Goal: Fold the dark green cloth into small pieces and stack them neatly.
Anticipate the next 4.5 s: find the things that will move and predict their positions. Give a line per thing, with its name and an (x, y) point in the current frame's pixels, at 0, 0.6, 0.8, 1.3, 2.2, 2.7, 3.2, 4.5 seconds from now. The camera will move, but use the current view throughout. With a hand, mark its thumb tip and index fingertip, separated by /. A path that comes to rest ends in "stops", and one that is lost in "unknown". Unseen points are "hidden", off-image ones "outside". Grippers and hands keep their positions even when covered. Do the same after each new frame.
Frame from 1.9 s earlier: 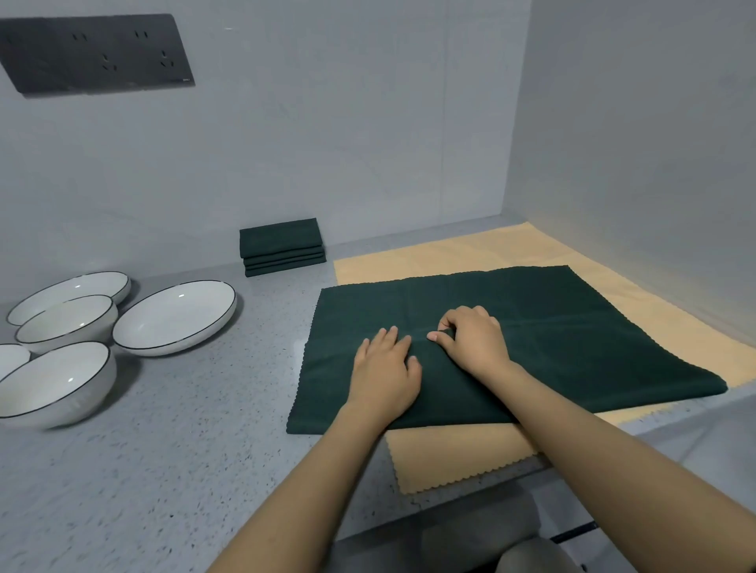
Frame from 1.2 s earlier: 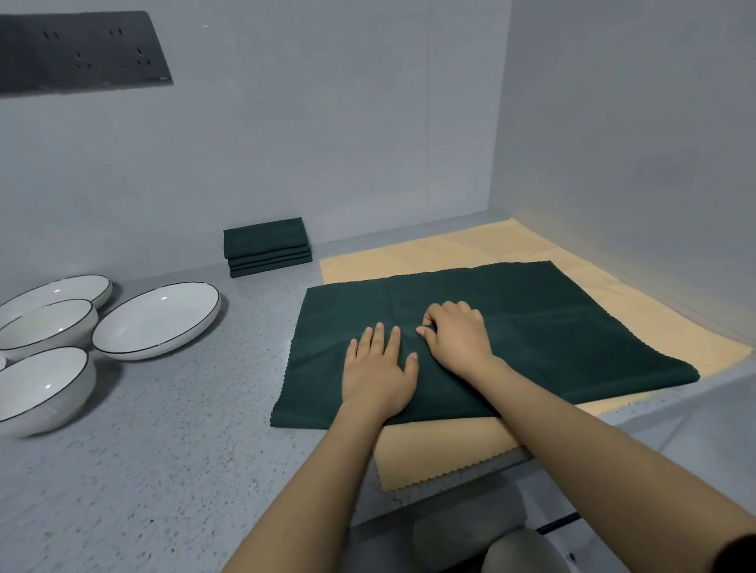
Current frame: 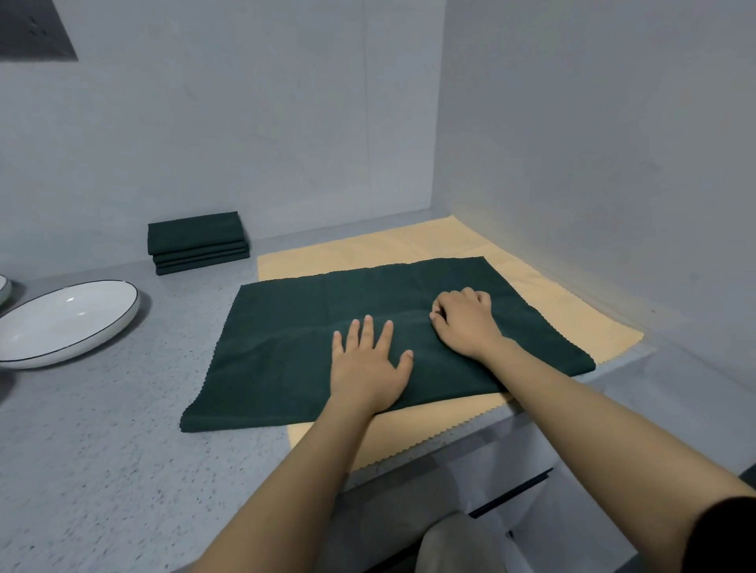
dark green cloth: (378, 333) (378, 333) (378, 333) (378, 333) (378, 333) (378, 333) (372, 326) (392, 355)
left hand: (407, 347)/(388, 315) (399, 343)/(386, 313) (399, 344)/(386, 315) (402, 345)/(389, 315) (309, 362)/(290, 332) (311, 309)/(306, 303) (323, 270)/(322, 268) (322, 381)/(326, 377)
right hand: (432, 307)/(437, 314) (419, 335)/(410, 318) (456, 334)/(453, 312) (438, 325)/(433, 301) (409, 340)/(409, 316) (396, 300)/(395, 286) (390, 261)/(389, 254) (436, 373)/(431, 369)

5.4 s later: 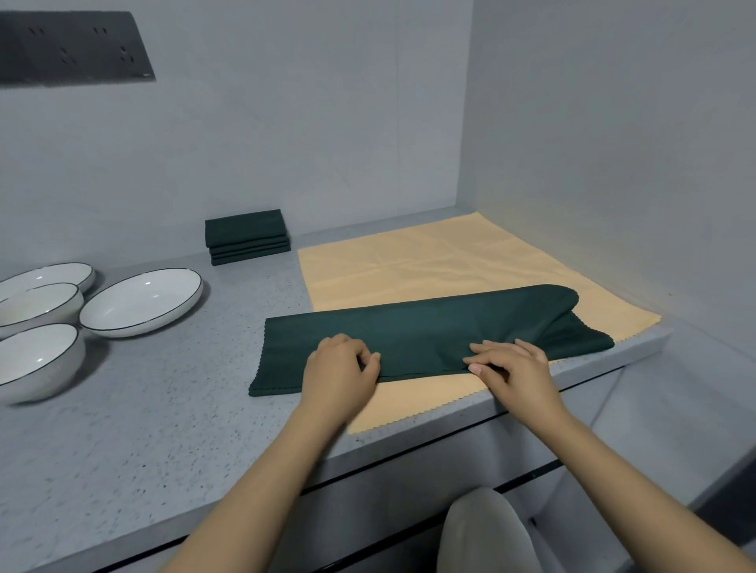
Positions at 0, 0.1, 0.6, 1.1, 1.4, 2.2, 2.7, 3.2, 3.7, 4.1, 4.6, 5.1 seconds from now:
left hand: (375, 348)/(367, 369) (385, 340)/(385, 347) (432, 325)/(416, 299) (430, 325)/(416, 299) (431, 325)/(416, 299) (433, 326)/(418, 299) (432, 325)/(417, 298) (433, 324)/(418, 297) (382, 324)/(376, 298) (350, 330)/(341, 304) (317, 329)/(310, 305) (301, 323)/(287, 324)
right hand: (470, 363)/(463, 358) (467, 362)/(460, 358) (468, 350)/(464, 350) (516, 325)/(519, 313) (525, 343)/(539, 327) (441, 300)/(438, 288) (496, 300)/(510, 283) (459, 294)/(459, 272) (436, 311)/(433, 291) (408, 315)/(399, 288) (364, 327)/(360, 306) (359, 332)/(360, 306)

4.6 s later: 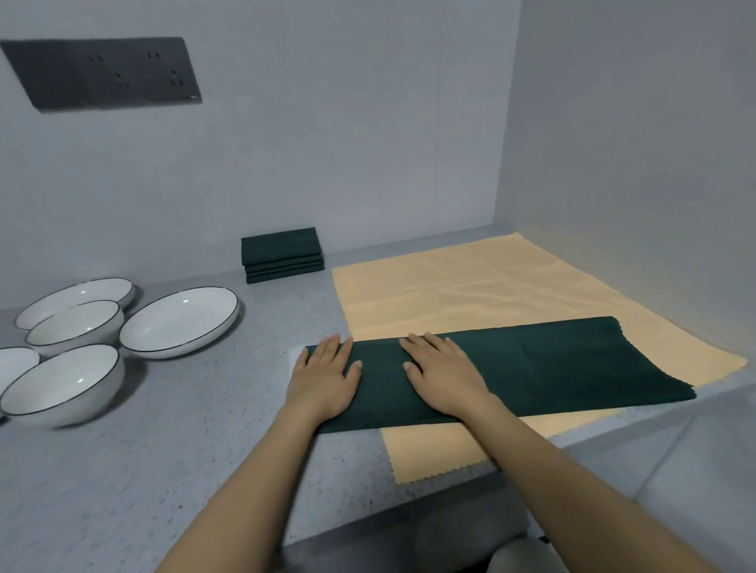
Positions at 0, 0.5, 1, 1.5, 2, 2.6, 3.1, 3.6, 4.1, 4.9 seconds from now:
dark green cloth: (478, 375) (474, 373) (474, 374) (502, 371) (538, 369) (540, 369) (535, 369) (454, 363) (413, 362) (410, 361)
left hand: (355, 358)/(347, 332) (338, 351)/(324, 352) (329, 340)/(305, 345) (380, 292)/(380, 306) (500, 320)/(487, 330) (473, 339)/(470, 322) (469, 338)/(474, 327) (385, 353)/(398, 325) (359, 378)/(363, 340) (408, 386)/(397, 349)
right hand: (405, 358)/(400, 334) (400, 364)/(399, 335) (409, 402)/(401, 333) (414, 401)/(415, 332) (546, 346)/(531, 344) (527, 384)/(513, 370) (525, 387)/(503, 379) (483, 354)/(468, 355) (440, 348)/(428, 347) (421, 382)/(441, 345)

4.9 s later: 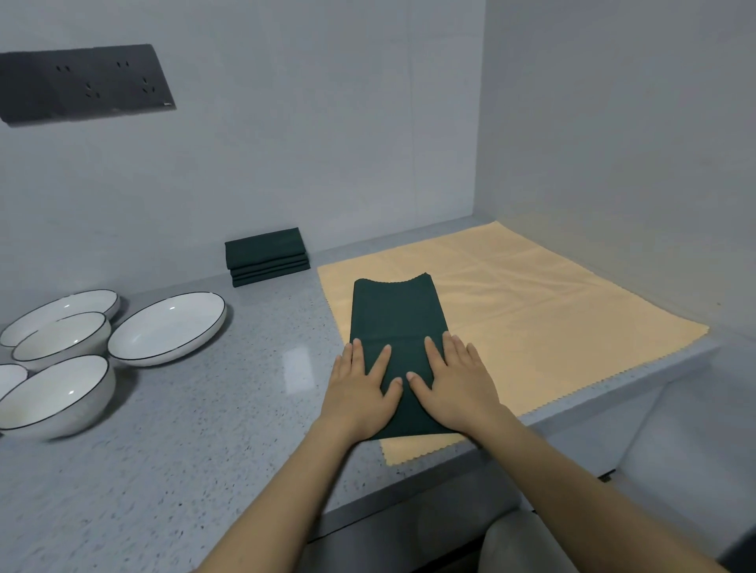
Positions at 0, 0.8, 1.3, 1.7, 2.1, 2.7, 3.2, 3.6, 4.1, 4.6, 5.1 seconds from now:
dark green cloth: (399, 348) (403, 349) (403, 346) (401, 335) (408, 378) (404, 380) (404, 380) (404, 380) (406, 375) (404, 365) (405, 352)
left hand: (398, 373)/(386, 338) (360, 326)/(354, 326) (357, 317)/(358, 325) (334, 308)/(354, 321) (356, 331)/(370, 338) (387, 350)/(381, 321) (392, 363)/(374, 331) (390, 369)/(392, 345) (403, 418)/(411, 386) (389, 391)/(392, 397) (359, 329)/(348, 350)
right hand: (410, 368)/(429, 331) (447, 326)/(451, 326) (445, 319)/(446, 319) (451, 293)/(435, 312) (434, 332)/(429, 329) (405, 345)/(401, 319) (417, 356)/(431, 324) (415, 365)/(412, 339) (426, 425)/(414, 404) (423, 399)/(428, 394) (433, 326)/(456, 341)

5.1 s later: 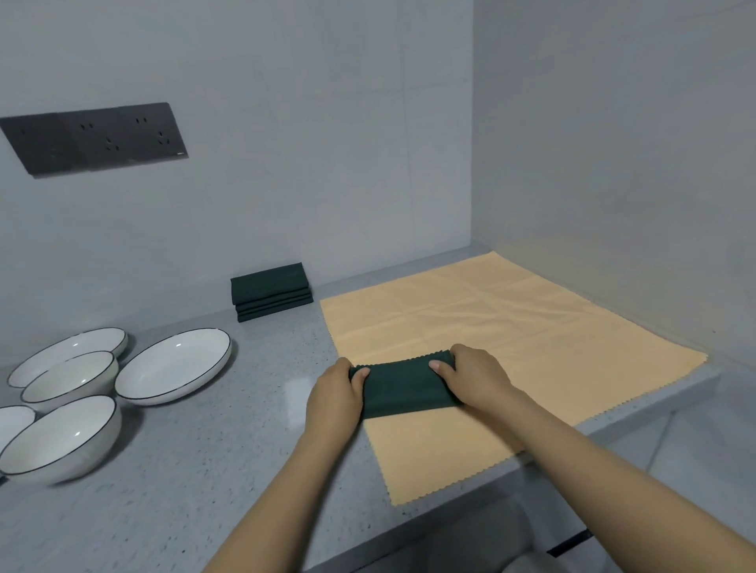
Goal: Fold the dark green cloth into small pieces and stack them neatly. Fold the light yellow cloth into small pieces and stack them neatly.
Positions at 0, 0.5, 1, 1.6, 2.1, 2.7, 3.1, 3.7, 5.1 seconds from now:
dark green cloth: (406, 385) (402, 388) (403, 386) (338, 336) (286, 286) (271, 276) (276, 286) (275, 279) (267, 277)
left hand: (361, 363)/(350, 384) (363, 360)/(353, 369) (360, 362)/(357, 371) (282, 315)/(280, 315) (257, 292)/(257, 287) (254, 274)/(241, 272) (267, 285)/(244, 284) (262, 277)/(244, 276) (326, 338)/(315, 326)
right hand: (433, 358)/(456, 373) (442, 354)/(451, 353) (445, 355)/(448, 359) (381, 303)/(383, 302) (313, 269)/(312, 268) (287, 270)/(292, 263) (293, 280)/(298, 270) (292, 271)/(297, 265) (351, 342)/(345, 323)

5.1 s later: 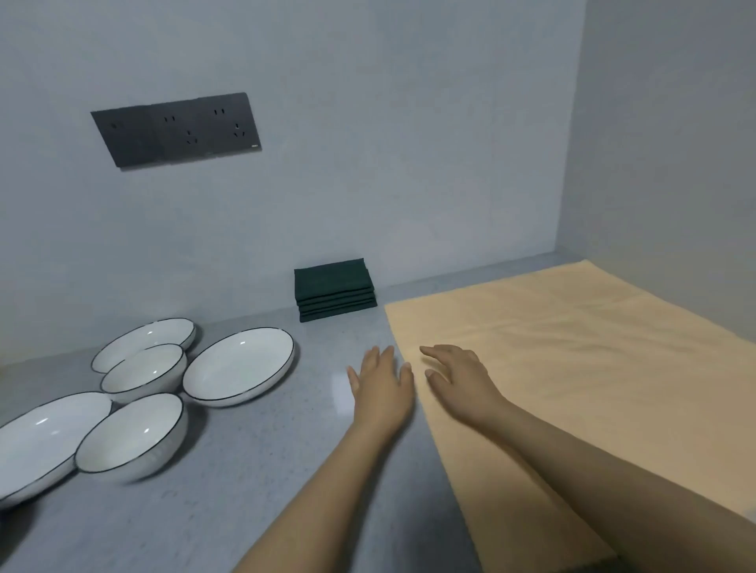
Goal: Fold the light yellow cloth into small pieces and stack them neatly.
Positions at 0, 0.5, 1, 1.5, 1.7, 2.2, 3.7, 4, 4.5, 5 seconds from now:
light yellow cloth: (585, 360) (585, 360) (672, 437) (683, 430) (684, 425) (657, 507) (585, 409) stops
left hand: (400, 359)/(386, 342) (502, 504)/(513, 496) (548, 553)/(529, 530) (521, 473)/(491, 502) (517, 463)/(497, 493) (455, 516)/(438, 536) (492, 417)/(474, 382) (507, 411)/(478, 376) (519, 417)/(492, 378) (521, 416)/(495, 378)
right hand: (427, 365)/(419, 341) (537, 541)/(529, 509) (541, 515)/(554, 525) (581, 465)/(579, 474) (574, 465)/(579, 475) (592, 523)/(642, 527) (514, 388)/(520, 383) (519, 387)/(527, 379) (615, 384)/(646, 391) (677, 375)/(691, 386)

